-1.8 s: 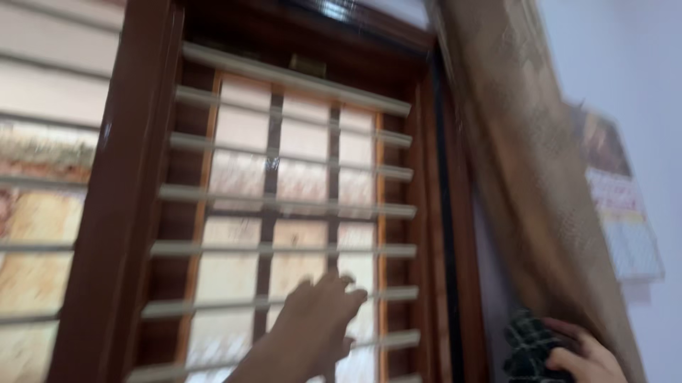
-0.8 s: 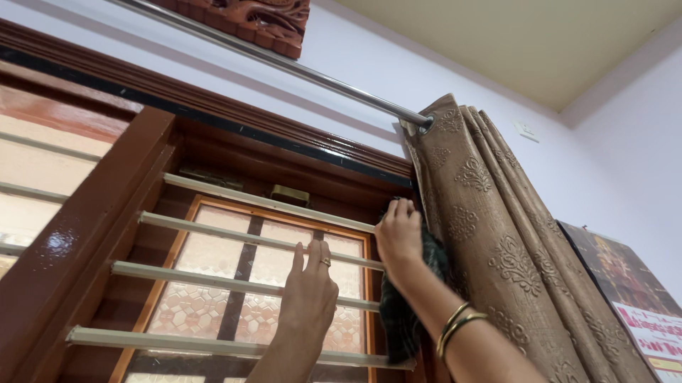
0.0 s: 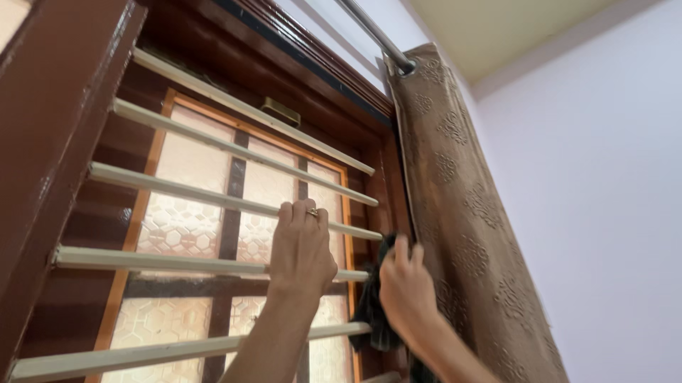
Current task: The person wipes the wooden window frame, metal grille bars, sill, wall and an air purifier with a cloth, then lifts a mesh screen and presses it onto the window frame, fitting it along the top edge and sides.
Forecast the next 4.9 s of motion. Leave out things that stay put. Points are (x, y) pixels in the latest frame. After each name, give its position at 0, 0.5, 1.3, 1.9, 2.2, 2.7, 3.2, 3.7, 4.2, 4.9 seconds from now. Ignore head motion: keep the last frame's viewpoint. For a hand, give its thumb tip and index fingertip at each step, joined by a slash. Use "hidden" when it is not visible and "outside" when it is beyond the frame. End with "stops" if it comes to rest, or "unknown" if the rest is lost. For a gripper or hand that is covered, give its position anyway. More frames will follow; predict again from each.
dark green plaid cloth: (377, 303) (389, 318) outside outside outside outside outside outside outside hidden
left hand: (319, 249)/(308, 220) (347, 276)/(319, 206) (372, 349)/(356, 273) outside/(359, 370) outside/(358, 368) outside outside outside outside outside
right hand: (392, 269)/(395, 247) (403, 284)/(404, 254) (415, 365)/(412, 328) outside/(418, 356) outside outside outside outside outside unknown

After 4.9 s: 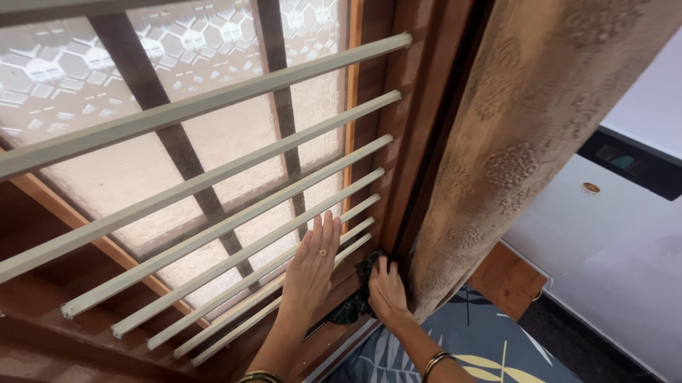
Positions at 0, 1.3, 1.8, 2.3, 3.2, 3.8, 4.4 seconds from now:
dark green plaid cloth: (358, 293) (403, 261) (360, 153) outside hidden hidden hidden
left hand: (321, 254)/(338, 210) (382, 256)/(385, 235) (371, 126)/(357, 105) unknown
right hand: (374, 280)/(375, 253) (416, 229)/(397, 215) (376, 139)/(367, 123) outside unknown

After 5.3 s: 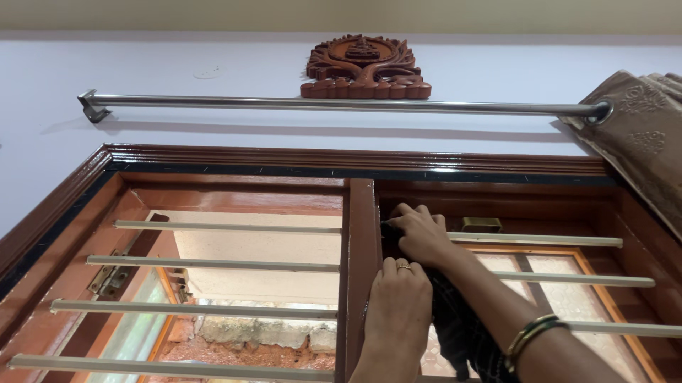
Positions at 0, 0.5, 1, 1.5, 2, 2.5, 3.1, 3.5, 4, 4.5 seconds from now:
dark green plaid cloth: (458, 324) (464, 320) (571, 318) (467, 328) (676, 337) (633, 339) (600, 296) (492, 341) (457, 363) (439, 368)
left hand: (409, 313)/(407, 284) (417, 304)/(416, 299) (414, 304)/(413, 304) (407, 304)/(405, 284) (398, 298)/(389, 287) (392, 292)/(395, 283) (386, 276)/(402, 283) (379, 268)/(394, 275) (374, 258)/(387, 267) (382, 260)/(396, 264)
right hand: (403, 243)/(387, 227) (428, 231)/(420, 214) (524, 241)/(513, 228) (437, 240)/(424, 222) (592, 253)/(589, 230) (561, 241)/(568, 239) (528, 244)/(517, 234) (417, 248)/(405, 221) (407, 273)/(393, 244) (383, 269)/(393, 269)

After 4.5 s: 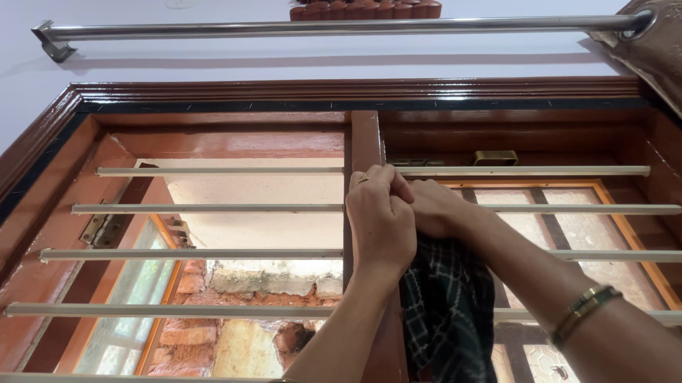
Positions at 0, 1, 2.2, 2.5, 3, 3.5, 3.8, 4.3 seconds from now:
dark green plaid cloth: (448, 303) (502, 284) (463, 303) (463, 314) (459, 305) (453, 323) (456, 320) outside
left hand: (389, 197)/(404, 201) (380, 203)/(397, 210) (386, 172)/(387, 183) (391, 172)/(392, 183) (394, 180)/(397, 190) (408, 223)/(407, 199) (403, 229)/(405, 196) (398, 235)/(395, 215)
right hand: (390, 211)/(400, 212) (461, 232)/(454, 205) (398, 230)/(402, 180) (408, 224)/(399, 196) (388, 208)/(390, 208) (381, 232)/(381, 206) (393, 228)/(393, 213) (610, 216)/(617, 211)

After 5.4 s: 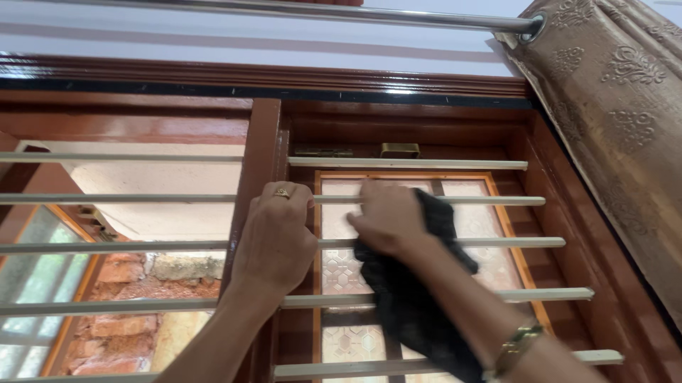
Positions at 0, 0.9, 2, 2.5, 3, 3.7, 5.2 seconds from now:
dark green plaid cloth: (418, 287) (536, 301) (370, 333) (353, 353) (401, 342) (570, 317) (397, 378)
left hand: (294, 220)/(307, 206) (271, 243)/(280, 220) (272, 252)/(284, 221) (284, 253)/(287, 213) (283, 280)/(289, 232) (259, 285)/(271, 257) (262, 319)/(280, 280)
right hand: (357, 217)/(370, 203) (486, 222)/(531, 177) (304, 243)/(308, 237) (281, 264)/(290, 235) (353, 264)/(367, 246) (467, 218)/(513, 246) (310, 339)/(294, 286)

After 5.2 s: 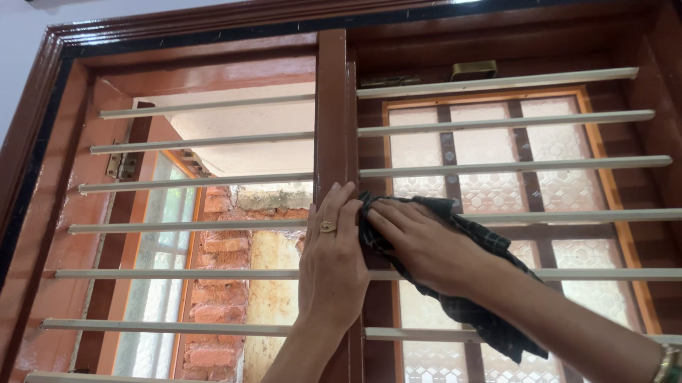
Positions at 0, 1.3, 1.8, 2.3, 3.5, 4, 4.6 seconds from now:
dark green plaid cloth: (464, 282) (662, 297) (483, 310) outside (423, 378) outside (453, 374)
left hand: (348, 234)/(359, 204) (344, 251)/(360, 210) (343, 251)/(358, 212) (347, 267)/(359, 234) (350, 271)/(362, 240) (347, 276)/(359, 255) (341, 284)/(354, 262)
right hand: (386, 251)/(369, 209) (549, 228)/(568, 231) (431, 248)/(423, 220) (620, 240)/(644, 204) (366, 305)/(373, 271) (630, 299)/(640, 270) (401, 322)/(403, 278)

